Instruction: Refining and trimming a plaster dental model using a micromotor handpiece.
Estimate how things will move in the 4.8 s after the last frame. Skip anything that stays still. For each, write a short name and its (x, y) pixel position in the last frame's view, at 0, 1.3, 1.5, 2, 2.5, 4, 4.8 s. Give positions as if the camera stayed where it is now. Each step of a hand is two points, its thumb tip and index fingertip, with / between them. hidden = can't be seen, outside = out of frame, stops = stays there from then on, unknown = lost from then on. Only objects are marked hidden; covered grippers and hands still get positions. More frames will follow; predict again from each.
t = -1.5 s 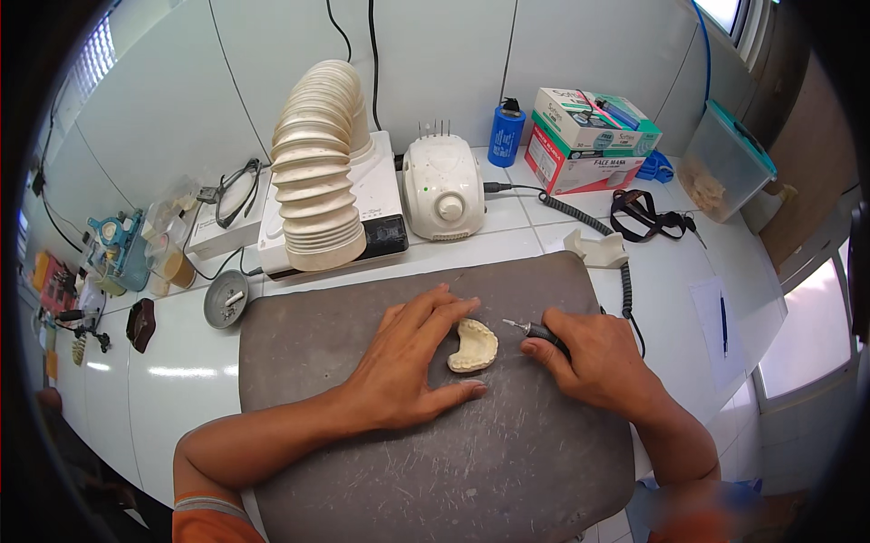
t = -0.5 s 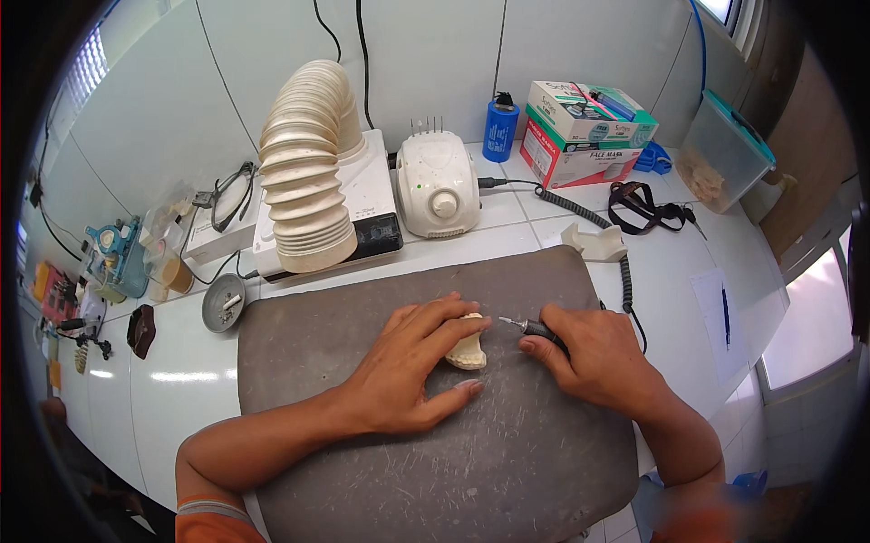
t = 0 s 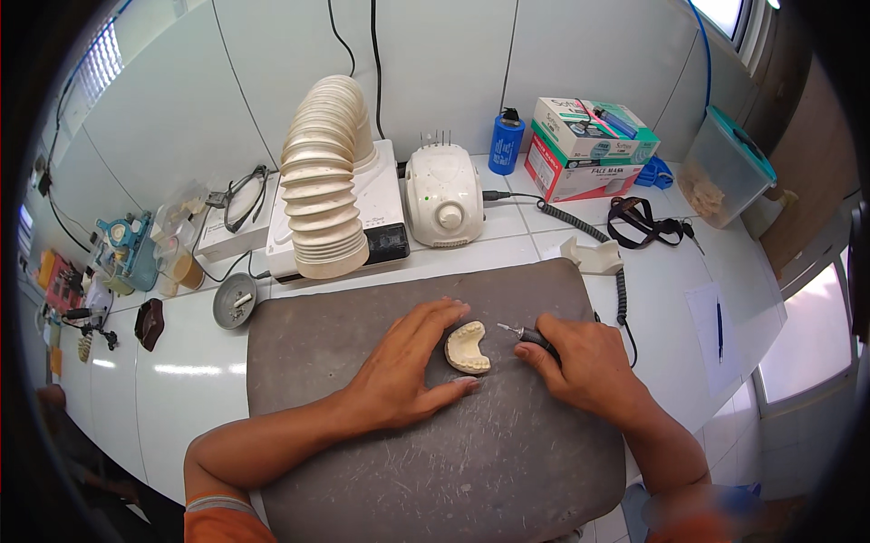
black micromotor handpiece: (541, 341) (541, 341) (540, 343) (535, 356) (530, 357) (527, 362) (525, 368)
left hand: (469, 387)/(466, 309) (481, 385)/(467, 310) (478, 389)/(469, 313) (481, 390)/(480, 323) (481, 394)/(478, 333) unknown
right hand: (517, 348)/(550, 347) (517, 345)/(549, 345) (518, 350)/(552, 348) (514, 368)/(543, 360) (510, 370)/(542, 361) (505, 378)/(534, 368) (507, 381)/(537, 370)

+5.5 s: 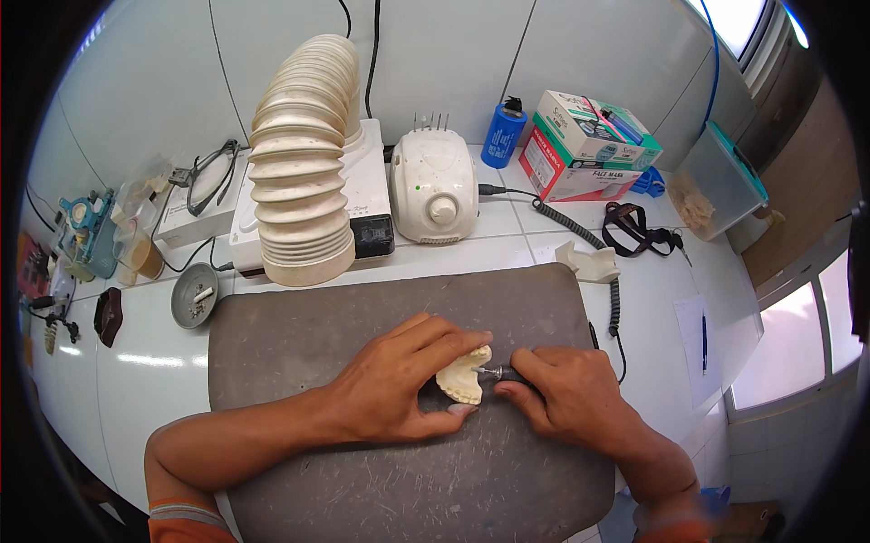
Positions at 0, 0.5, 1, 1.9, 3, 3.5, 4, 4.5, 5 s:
right hand: (497, 389)/(529, 379) (499, 392)/(529, 380) (502, 393)/(534, 381) (504, 396)/(537, 384) (505, 399)/(538, 387) (506, 397)/(539, 386) (507, 405)/(538, 390) (505, 399)/(536, 385) (498, 395)/(535, 388)

